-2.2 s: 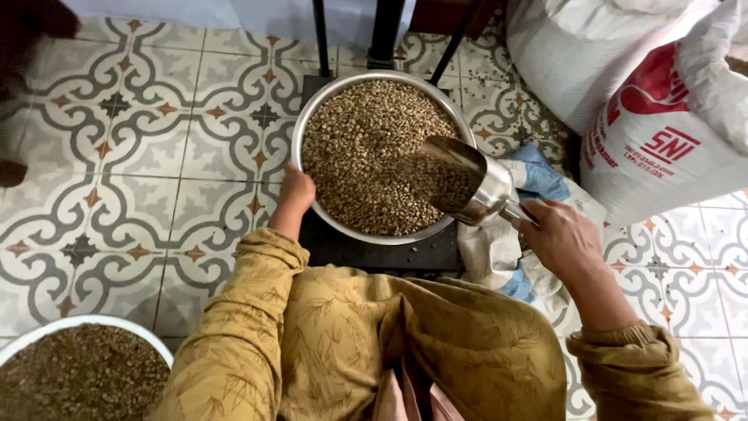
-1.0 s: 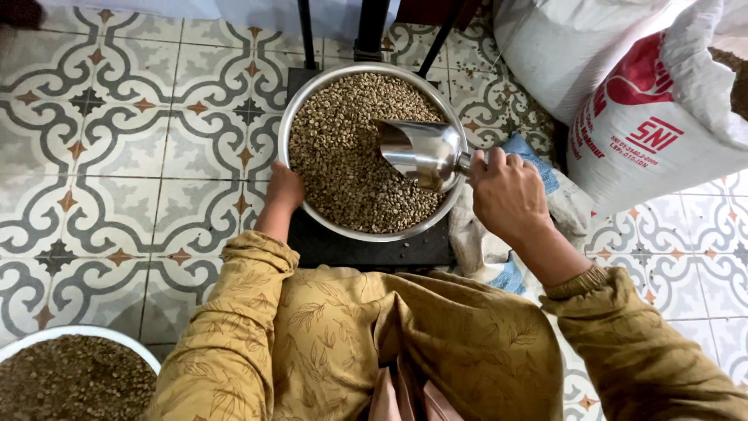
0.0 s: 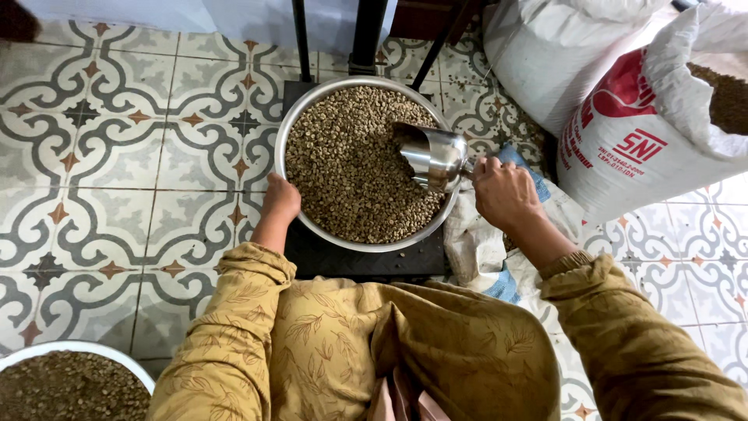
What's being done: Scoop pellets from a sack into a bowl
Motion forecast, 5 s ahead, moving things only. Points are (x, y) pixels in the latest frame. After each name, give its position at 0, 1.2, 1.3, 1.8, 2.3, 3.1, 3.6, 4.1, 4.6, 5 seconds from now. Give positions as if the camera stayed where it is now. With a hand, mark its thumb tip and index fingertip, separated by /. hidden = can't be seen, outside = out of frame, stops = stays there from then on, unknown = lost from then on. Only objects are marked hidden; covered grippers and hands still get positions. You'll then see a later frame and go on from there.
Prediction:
metal scoop: (432, 158) (390, 138) (411, 128) (578, 254) (529, 261) (524, 254) (563, 264) (462, 165) (572, 227) (551, 269)
left hand: (287, 185)/(278, 182) (291, 198)/(270, 179) (290, 195)/(273, 180) (279, 189)/(265, 181) (265, 193)/(251, 193) (265, 193)/(249, 193) (277, 186)/(260, 181) (286, 189)/(271, 183) (281, 188)/(269, 186) (267, 190)/(252, 189)
right hand: (483, 185)/(488, 172) (430, 156)/(437, 149) (461, 150)/(468, 146) (602, 291)/(607, 309) (541, 274)/(544, 289) (533, 280)/(526, 282) (574, 316)/(574, 315) (505, 206)/(514, 195) (592, 273)/(597, 278) (556, 287)/(557, 310)

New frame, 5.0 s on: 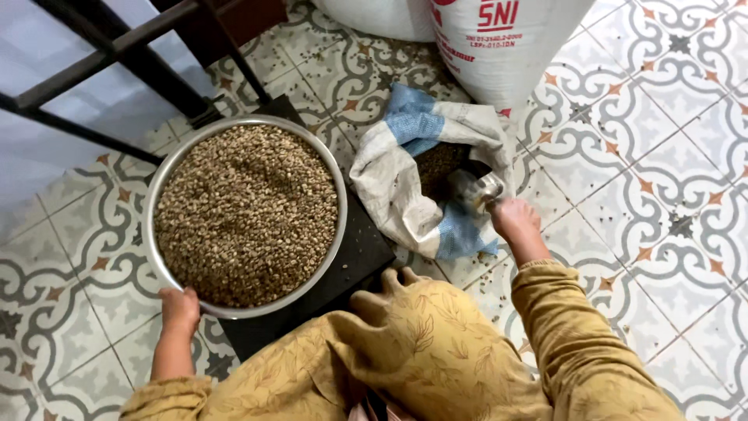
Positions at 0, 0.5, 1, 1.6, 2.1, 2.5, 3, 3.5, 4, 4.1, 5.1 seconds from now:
metal scoop: (477, 189) (468, 165) (449, 158) (471, 184) (304, 185) (301, 152) (467, 201) (441, 182) (434, 165) (435, 168) (315, 176)
left hand: (186, 286)/(174, 293) (180, 294)/(168, 305) (183, 294)/(172, 302) (194, 275)/(176, 280) (194, 275)/(179, 279) (194, 279)/(175, 285) (190, 287)/(171, 291) (181, 297)/(168, 307) (180, 297)/(170, 305) (181, 296)/(172, 304) (187, 280)/(175, 283)
right hand: (490, 203)/(505, 224) (478, 185)/(481, 198) (454, 174)/(460, 185) (504, 224)/(509, 219) (371, 204)/(372, 184) (375, 180)/(369, 153) (495, 228)/(501, 226) (459, 210)/(460, 217) (436, 188)/(444, 190) (441, 191)/(448, 194) (382, 203)/(372, 177)

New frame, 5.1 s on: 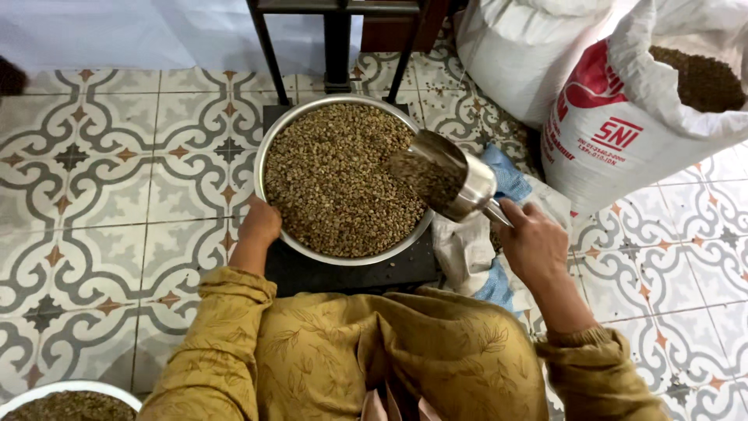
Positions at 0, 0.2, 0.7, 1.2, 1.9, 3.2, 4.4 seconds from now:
metal scoop: (452, 179) (432, 158) (539, 247) (540, 245) (525, 230) (395, 142) (509, 246)
left hand: (270, 206)/(255, 203) (272, 207)/(256, 205) (262, 211)/(251, 211) (253, 215)/(239, 216) (260, 216)/(242, 214) (268, 205)/(245, 196) (249, 215)/(235, 217)
right hand: (498, 227)/(499, 204) (484, 195)/(483, 167) (566, 286)/(568, 291) (541, 255)/(541, 271) (522, 253)/(523, 252) (444, 183)/(442, 156) (522, 268)/(525, 277)

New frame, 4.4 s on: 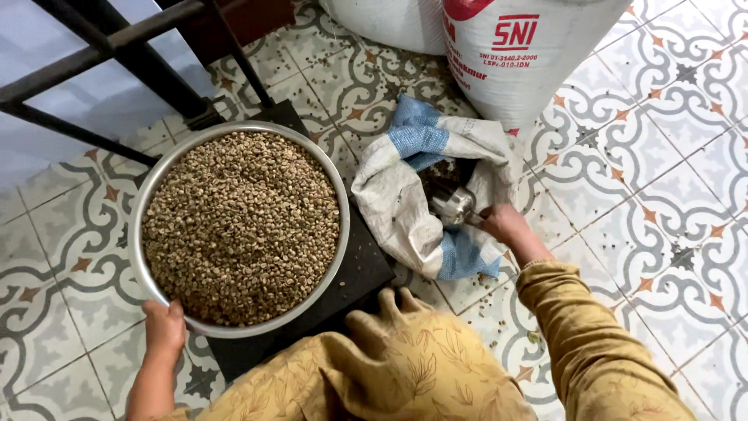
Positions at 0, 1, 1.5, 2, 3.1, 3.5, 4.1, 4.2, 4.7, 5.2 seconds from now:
metal scoop: (451, 202) (470, 201) (305, 222) (211, 237) (457, 206) (434, 182) (441, 192) (450, 196) (420, 203) (266, 192)
left hand: (174, 300)/(162, 309) (186, 282)/(176, 288) (181, 275)/(183, 274) (168, 278)/(161, 279) (159, 296)/(161, 309) (157, 300)/(155, 305) (169, 296)/(153, 293) (172, 293)/(157, 292) (183, 276)/(166, 276) (180, 273)/(161, 272)
right hand: (472, 221)/(479, 226) (519, 248)/(517, 231) (374, 244)/(367, 212) (283, 244)/(272, 216) (466, 220)/(483, 233) (441, 208)/(447, 214) (457, 218)/(463, 211) (475, 231)/(478, 222) (475, 248)/(479, 227) (335, 206)/(328, 180)

